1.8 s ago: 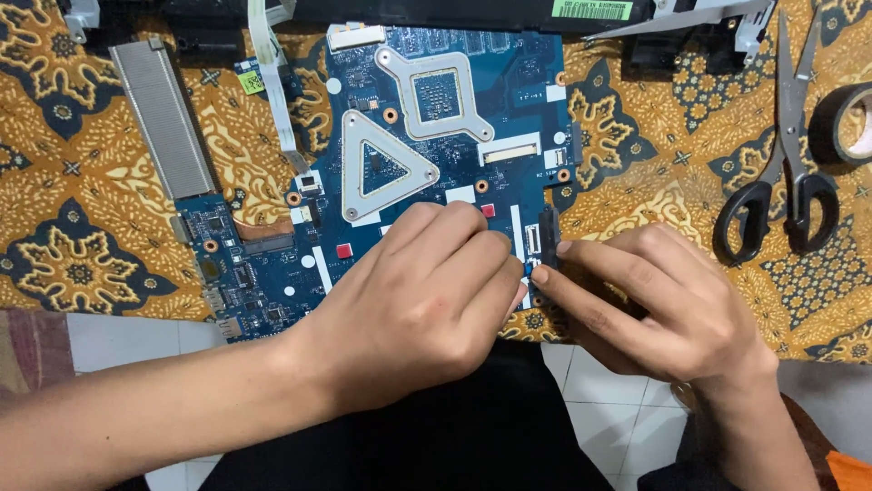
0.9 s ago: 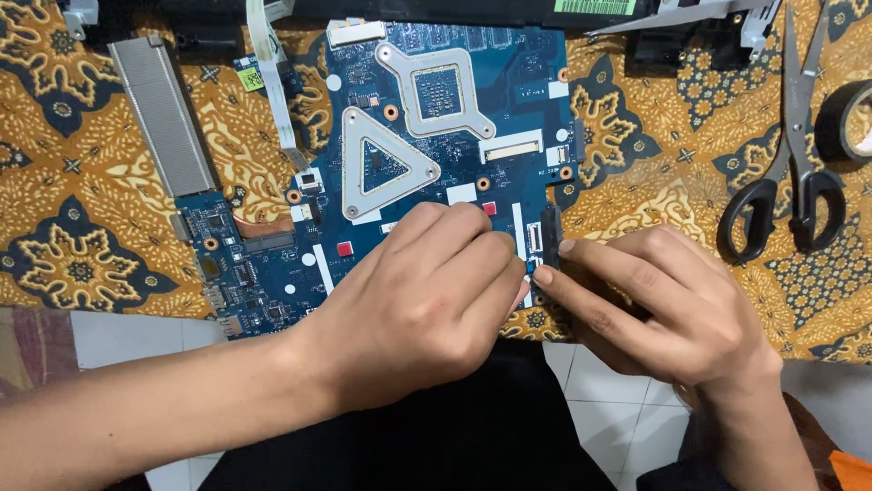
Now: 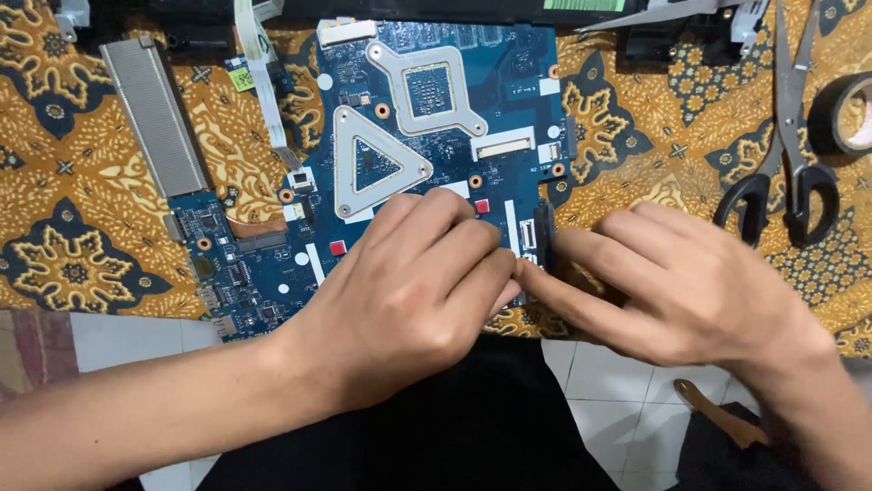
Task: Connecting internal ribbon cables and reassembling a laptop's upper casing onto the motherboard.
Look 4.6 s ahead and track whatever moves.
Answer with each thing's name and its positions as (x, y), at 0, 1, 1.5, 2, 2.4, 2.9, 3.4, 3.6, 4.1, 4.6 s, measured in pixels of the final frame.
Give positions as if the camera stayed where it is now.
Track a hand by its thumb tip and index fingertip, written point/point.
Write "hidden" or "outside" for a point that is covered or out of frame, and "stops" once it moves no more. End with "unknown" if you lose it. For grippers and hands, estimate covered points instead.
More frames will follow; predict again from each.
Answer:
short black ribbon cable: hidden hidden hidden (517, 263) (511, 264) (472, 268) (449, 273) (453, 269) (459, 275) (466, 276)
left hand: (524, 259)/(484, 270) (485, 257)/(487, 257) (500, 283)/(478, 281) (521, 299)/(494, 272) (517, 293)/(479, 284) (431, 306)/(415, 249) (353, 328)/(329, 239) (349, 328)/(324, 242) (347, 336)/(324, 244) (259, 243)/(174, 140)
right hand: (554, 275)/(523, 259) (535, 255)/(520, 262) (556, 269)/(551, 266) (568, 267)/(542, 266) (553, 266)/(531, 268) (570, 272)/(559, 266) (476, 291)/(494, 241) (484, 282)/(489, 250) (483, 285)/(491, 253) (656, 169)/(688, 116)

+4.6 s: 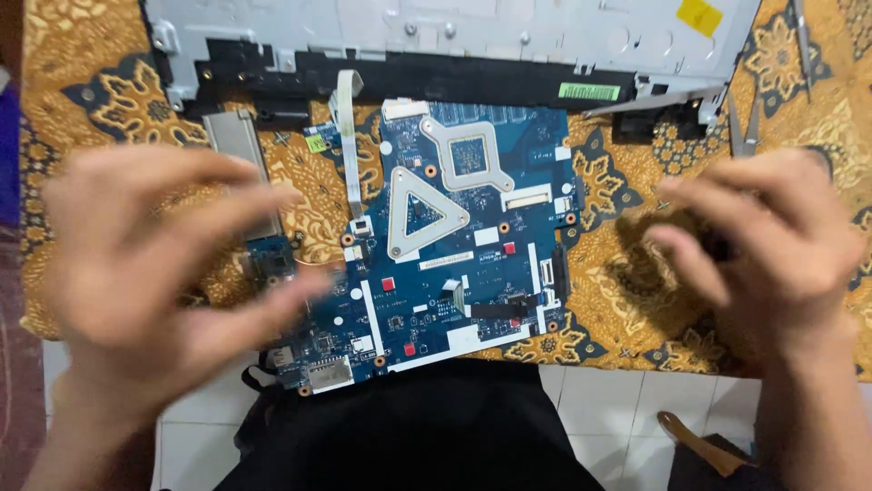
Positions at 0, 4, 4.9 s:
laptop upper casing: (443, 48) outside outside
right hand: (648, 223)/(671, 184) outside (585, 208)/(588, 187)

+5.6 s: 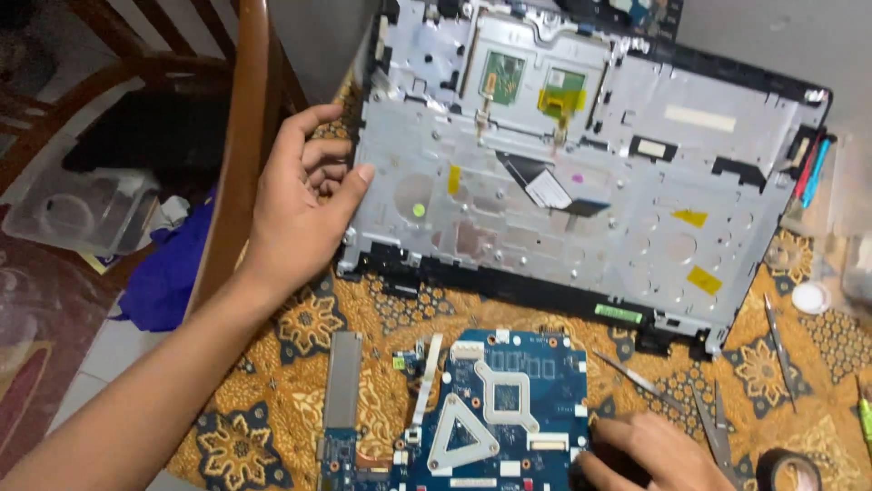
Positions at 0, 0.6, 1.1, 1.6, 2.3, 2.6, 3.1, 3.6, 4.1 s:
laptop upper casing: (572, 184) (565, 174) (561, 168) (585, 215) (587, 207) (587, 215) (588, 222) stops
strip of yellow tape: (561, 100) (561, 100) (561, 100) (561, 100) (564, 130) (564, 132) stops
left hand: (368, 169)/(340, 112) (383, 114)/(360, 75) (376, 131)/(317, 70) (470, 118)/(420, 52) (518, 113)/(631, 91) (539, 63)/(555, 101) (512, 80)/(538, 102) (513, 85)/(532, 102) (539, 116)/(526, 109)
right hand: (585, 469)/(583, 441) (747, 237)/(778, 216) (799, 271)/(798, 293) (807, 281)/(808, 314) (798, 275)/(807, 273) (807, 285)/(806, 310) (817, 294)/(801, 302) (813, 293)/(789, 301) (816, 292)/(804, 293)

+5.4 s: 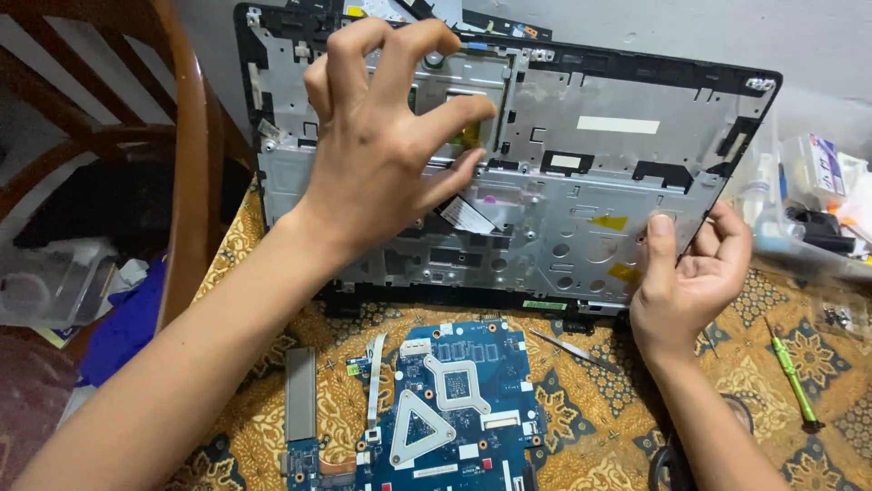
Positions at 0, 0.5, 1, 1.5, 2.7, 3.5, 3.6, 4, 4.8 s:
laptop upper casing: (497, 177) (493, 171) (494, 174) (491, 179) (471, 185) (475, 193) (475, 195) (475, 191) (473, 185)
small blue brush: hidden hidden hidden hidden hidden (779, 98) (659, 121) (502, 109) (509, 66)
strip of yellow tape: (467, 134) (449, 129) (430, 125) (439, 123) (428, 123) (435, 131) stops
left hand: (476, 136)/(476, 113) (436, 124)/(443, 107) (420, 116)/(415, 92) (425, 120)/(362, 32) (423, 121)/(385, 41) (430, 128)/(387, 45) stops
right hand: (662, 220)/(707, 205) (659, 217)/(704, 203) (660, 216)/(703, 204) (657, 214)/(700, 197) (806, 189)/(815, 207) (720, 127)/(800, 62) (611, 146)/(711, 60) (466, 124)/(533, 82) (473, 91)/(519, 52)

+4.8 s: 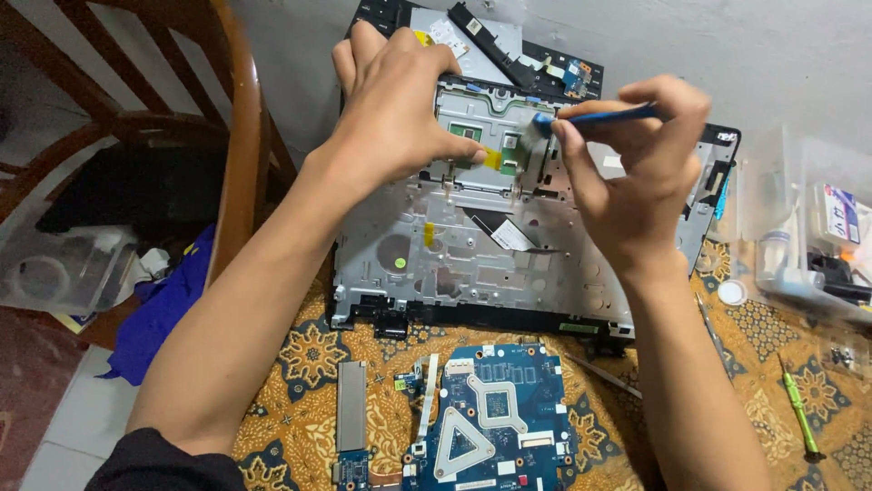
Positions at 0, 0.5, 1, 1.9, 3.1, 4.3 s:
small blue brush: (594, 117) (587, 104) (570, 114) (546, 142) (549, 127) (527, 146)
right hand: (551, 132)/(610, 108) (541, 125)/(594, 90) (537, 136)/(577, 95) (538, 151)/(563, 105) (518, 150)/(562, 92) (512, 172)/(535, 121)

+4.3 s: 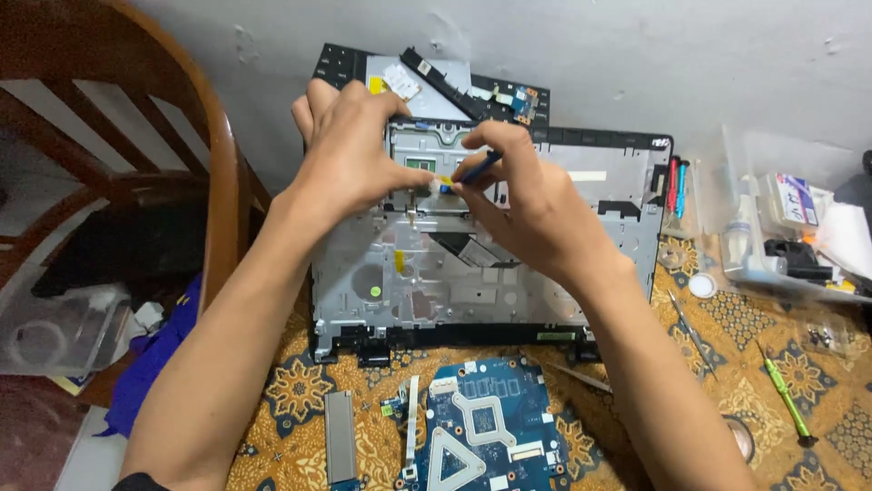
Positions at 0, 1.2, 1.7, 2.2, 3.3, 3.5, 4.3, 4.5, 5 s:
small blue brush: (473, 170) (502, 156) (481, 164) (486, 147) (494, 162) (497, 158) (498, 162) (501, 158) (507, 148)
right hand: (465, 194)/(473, 148) (479, 171)/(516, 129) (459, 182)/(490, 129) (454, 170)/(489, 119) (475, 174)/(505, 117) (474, 177)/(502, 120) (478, 177)/(502, 118) (477, 179)/(501, 120) (502, 199)/(483, 184)

